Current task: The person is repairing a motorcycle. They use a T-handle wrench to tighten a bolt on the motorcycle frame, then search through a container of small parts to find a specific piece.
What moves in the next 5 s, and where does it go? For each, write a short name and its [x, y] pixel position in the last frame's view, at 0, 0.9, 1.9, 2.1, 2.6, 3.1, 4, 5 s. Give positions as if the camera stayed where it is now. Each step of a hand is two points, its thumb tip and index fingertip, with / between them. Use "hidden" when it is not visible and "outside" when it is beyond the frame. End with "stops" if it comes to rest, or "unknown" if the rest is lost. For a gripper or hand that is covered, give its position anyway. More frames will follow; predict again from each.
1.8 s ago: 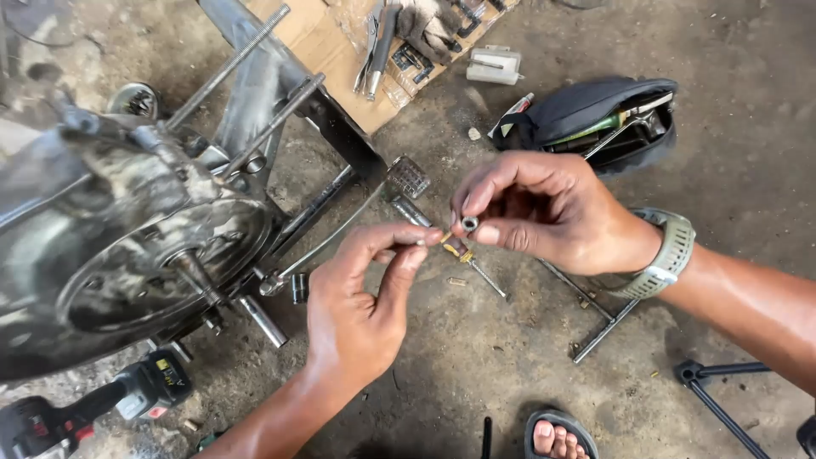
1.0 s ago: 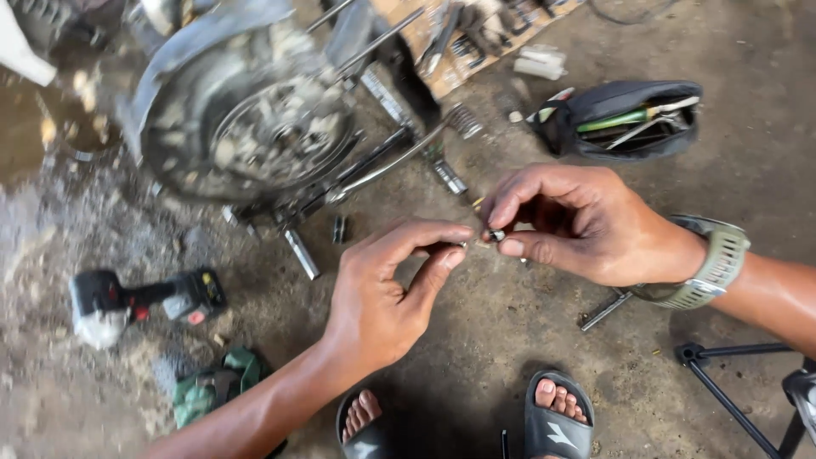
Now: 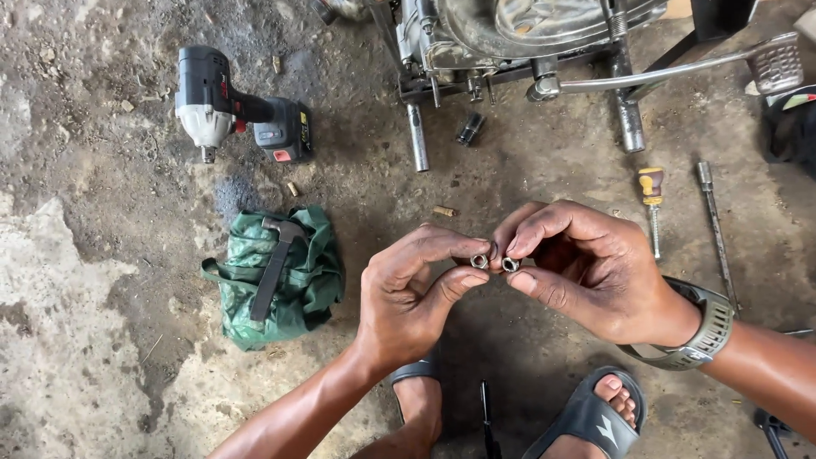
small metal hex nut: [510, 264] [438, 272] [485, 222] [507, 223] [505, 218] [519, 212] [462, 144] [441, 107]
left hand: [482, 275]/[484, 252] [388, 275]/[384, 266] [426, 168]/[423, 163] [446, 137]/[443, 134] [419, 85]/[415, 78] [447, 156]/[447, 155] [422, 115]/[436, 113] [403, 125]/[414, 120]
right hand: [517, 280]/[518, 257] [442, 281]/[441, 269] [485, 227]/[490, 220] [507, 226]/[510, 221] [505, 225]/[510, 216] [519, 215]/[524, 210] [456, 153]/[463, 140] [435, 112]/[446, 107]

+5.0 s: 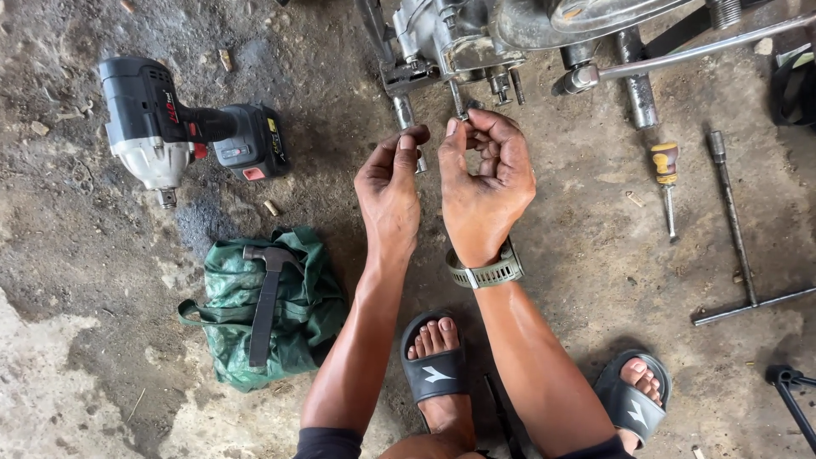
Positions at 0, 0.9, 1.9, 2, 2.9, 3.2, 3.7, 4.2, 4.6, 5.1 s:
T-handle socket wrench: [734, 226] [734, 226] [734, 226] [734, 226] [734, 226] [734, 226] [730, 223] [747, 239] [597, 279] [513, 272]
left hand: [411, 137]/[424, 129] [406, 143]/[417, 132] [425, 150]/[436, 141] [424, 149]/[435, 140] [417, 153]/[429, 143] [428, 161]/[440, 151] [614, 228]/[620, 235] [621, 221]/[626, 214] [555, 193]/[548, 175] [480, 149]/[489, 141]
right hand: [458, 124]/[472, 118] [462, 114]/[471, 111] [459, 110]/[457, 124] [460, 109]/[460, 126] [465, 103]/[448, 124] [515, 146]/[491, 173] [736, 234]/[732, 226] [735, 244]/[749, 236] [588, 282]/[590, 276] [518, 276]/[511, 291]

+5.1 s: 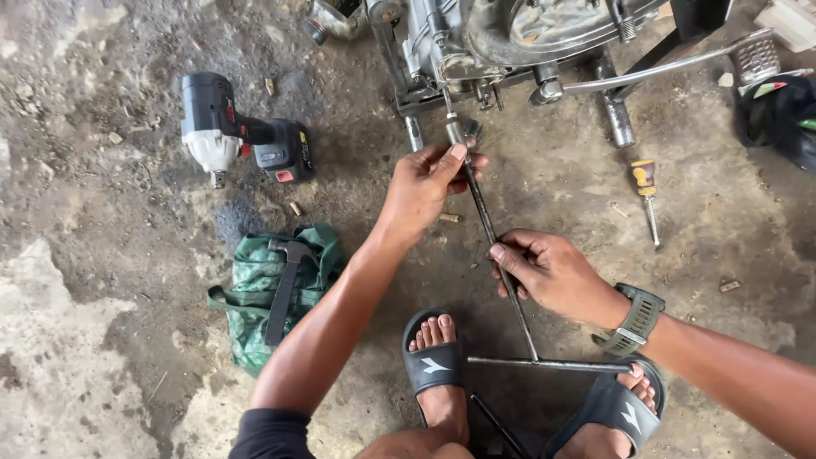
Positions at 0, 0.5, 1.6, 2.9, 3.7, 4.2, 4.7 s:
T-handle socket wrench: [495, 249] [504, 255] [474, 266] [482, 251] [486, 268] [481, 259] [490, 264]
left hand: [467, 144]/[476, 142] [464, 136]/[469, 142] [480, 132]/[479, 148] [470, 127]/[466, 139] [461, 134]/[474, 141] [491, 250]/[513, 260] [499, 238]/[512, 252]
right hand: [499, 250]/[494, 265] [486, 243]/[480, 265] [456, 236]/[452, 255] [468, 227]/[471, 243] [503, 391]/[520, 324] [535, 350]/[485, 349] [529, 372]/[611, 385]

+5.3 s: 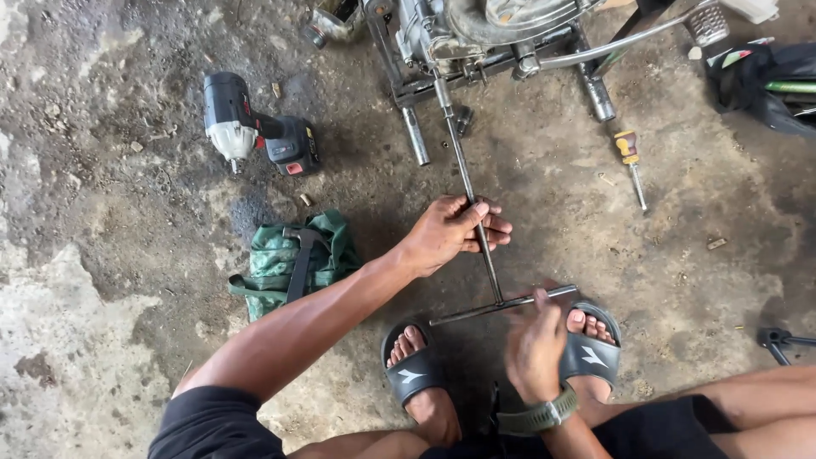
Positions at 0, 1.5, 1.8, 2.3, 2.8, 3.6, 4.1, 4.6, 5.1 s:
T-handle socket wrench: [473, 204] [477, 200] [480, 197] [477, 198] stops
left hand: [486, 207]/[498, 216] [489, 200]/[502, 207] [491, 199]/[504, 211] [490, 201]/[500, 212] [487, 196]/[504, 201] [480, 189]/[496, 188] [479, 186]/[493, 191] stops
right hand: [549, 307]/[539, 294] [516, 275]/[486, 254] [533, 324]/[556, 285] [477, 313]/[488, 258] [517, 272]/[486, 252] [528, 268]/[495, 260] [464, 299]/[502, 259] [522, 317]/[534, 288] [521, 263]/[485, 253]

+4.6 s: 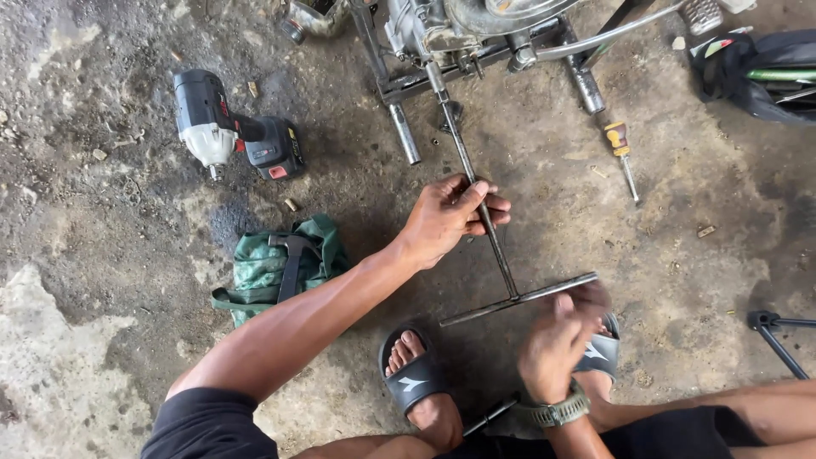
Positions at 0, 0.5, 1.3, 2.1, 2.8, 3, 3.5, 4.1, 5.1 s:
left hand: [484, 185]/[493, 194] [486, 189]/[499, 193] [485, 192]/[497, 196] [491, 190]/[498, 200] [483, 177]/[502, 182] [482, 179]/[497, 181] [483, 176]/[497, 182] [479, 174]/[493, 178] [494, 200]/[509, 205]
right hand: [532, 318]/[543, 287] [528, 262]/[490, 253] [544, 274]/[542, 264] [557, 300]/[580, 279] [522, 265]/[488, 249] [544, 279]/[543, 268] [505, 276]/[509, 249] [491, 306]/[506, 256] [522, 295]/[503, 269]

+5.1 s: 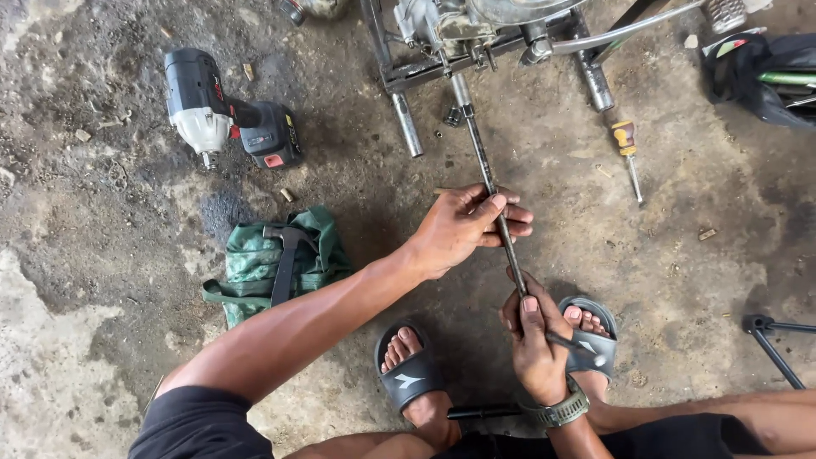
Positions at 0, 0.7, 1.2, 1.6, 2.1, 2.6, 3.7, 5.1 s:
left hand: [502, 200]/[517, 205] [501, 194]/[519, 199] [494, 185]/[517, 192] [494, 188]/[516, 190] [497, 196]/[514, 198] [498, 195]/[515, 199] stops
right hand: [529, 299]/[509, 272] [527, 304]/[529, 269] [513, 293]/[523, 263] [529, 281]/[507, 266] [530, 320]/[530, 263] [531, 280]/[509, 267] [581, 293]/[583, 285] [545, 272]/[504, 258]

